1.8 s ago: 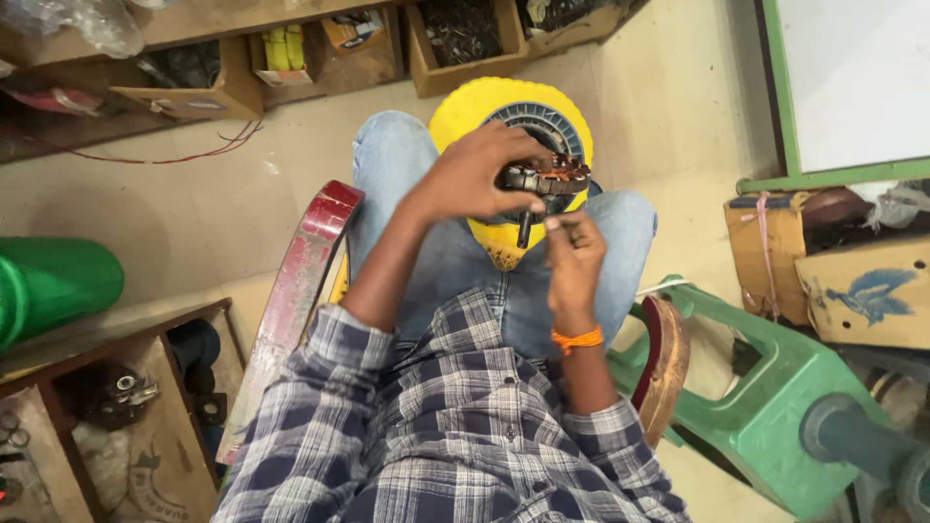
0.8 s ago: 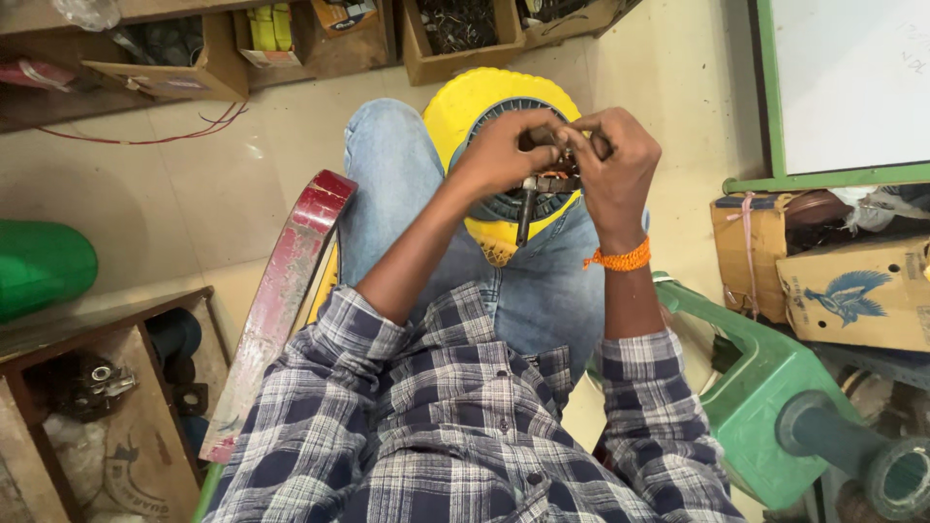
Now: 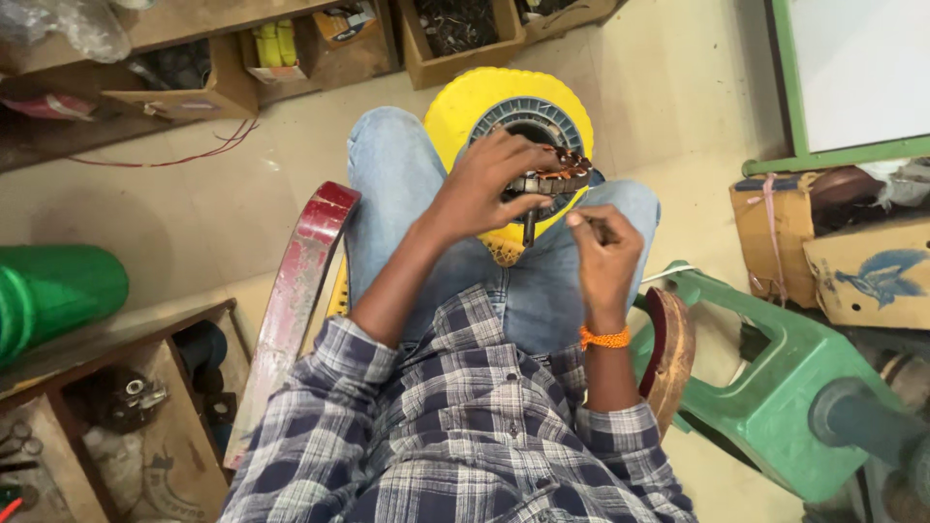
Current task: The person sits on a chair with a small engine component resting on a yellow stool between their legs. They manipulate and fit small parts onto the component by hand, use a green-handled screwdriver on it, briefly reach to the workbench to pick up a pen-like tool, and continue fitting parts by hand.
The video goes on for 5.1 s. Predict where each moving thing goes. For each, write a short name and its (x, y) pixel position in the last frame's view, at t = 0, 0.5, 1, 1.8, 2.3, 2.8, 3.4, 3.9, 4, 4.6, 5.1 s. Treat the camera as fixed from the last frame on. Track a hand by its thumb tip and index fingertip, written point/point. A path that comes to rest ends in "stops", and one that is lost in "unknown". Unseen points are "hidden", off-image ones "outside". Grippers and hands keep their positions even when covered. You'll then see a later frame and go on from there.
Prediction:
small pen-like wire winding tool: (594, 225) (600, 161) (580, 172) (622, 212) (596, 151) (563, 203) (612, 228) (591, 159) (594, 148) (563, 229) (621, 233)
left hand: (546, 208)/(553, 163) (559, 195)/(557, 155) (539, 166)/(552, 155) (556, 201)/(540, 164) (565, 186)/(542, 164) (530, 170)/(541, 157) (560, 210)/(547, 174) (564, 187)/(546, 168) (567, 169)/(554, 155) (531, 179)/(545, 167) (553, 209)/(548, 170)
right hand: (568, 217)/(573, 218) (575, 155)/(582, 151) (559, 166)/(566, 161) (597, 200)/(604, 200) (573, 139)/(584, 140) (541, 196)/(550, 192) (587, 217)/(592, 216) (567, 156)/(576, 150) (566, 144)/(579, 140) (541, 216)/(547, 221) (598, 224)/(599, 224)

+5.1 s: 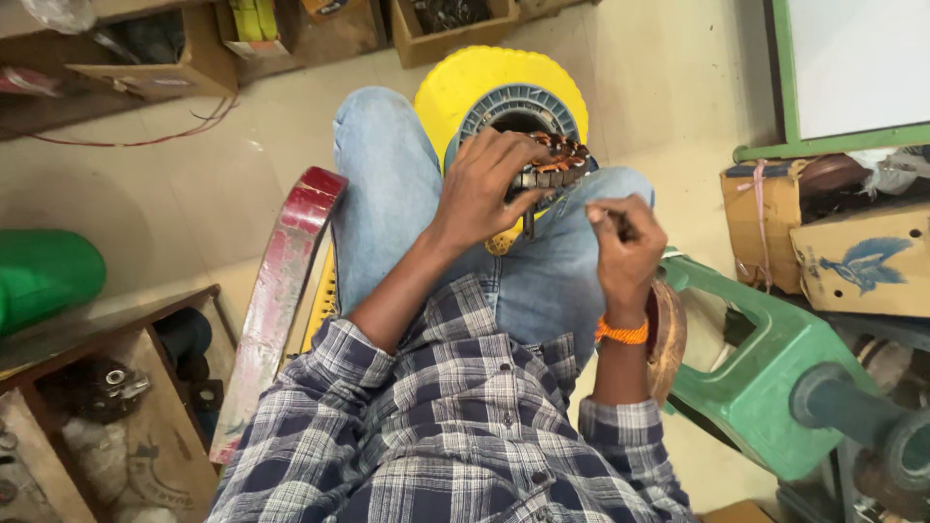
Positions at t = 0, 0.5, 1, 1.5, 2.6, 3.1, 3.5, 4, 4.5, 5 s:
copper-wound motor stator with shaft: (543, 171) (538, 169) (536, 163) (538, 167) (541, 165) (534, 160) (536, 162) (543, 163) (541, 165) (533, 142)
small pen-like wire winding tool: (615, 219) (588, 134) (569, 184) (564, 221) (587, 130) (568, 174) (555, 205) (621, 205) (598, 152) (577, 171)
left hand: (546, 194)/(542, 154) (561, 181)/(542, 147) (525, 159)/(537, 145) (530, 197)/(522, 159) (558, 146)/(559, 134) (519, 159)/(533, 147) (524, 156)/(538, 142) (558, 194)/(561, 149) (561, 192)/(557, 157) (553, 124)/(544, 113)
right hand: (592, 210)/(592, 210) (561, 125)/(568, 121) (546, 176)/(557, 173) (545, 209)/(546, 212) (559, 126)/(570, 121) (550, 181)/(563, 162) (540, 197)/(542, 191) (593, 195)/(597, 195) (576, 147)/(581, 147) (558, 105)/(561, 112)

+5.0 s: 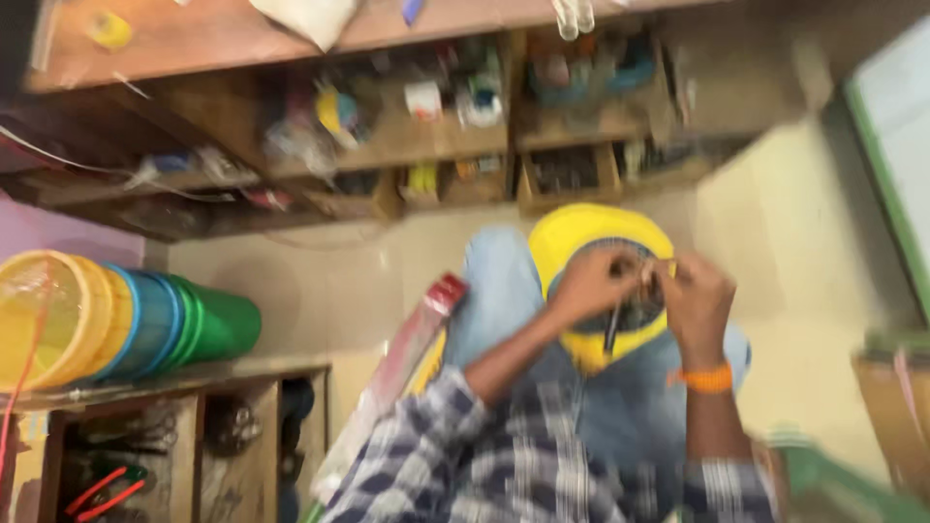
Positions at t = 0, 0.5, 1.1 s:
small pen-like wire winding tool: (669, 312) (647, 325) (678, 359)
left hand: (650, 274)/(643, 265) (616, 289)/(624, 284) (639, 326)/(637, 288)
right hand: (655, 259)/(657, 265) (627, 313)/(634, 307) (653, 347)/(660, 343)

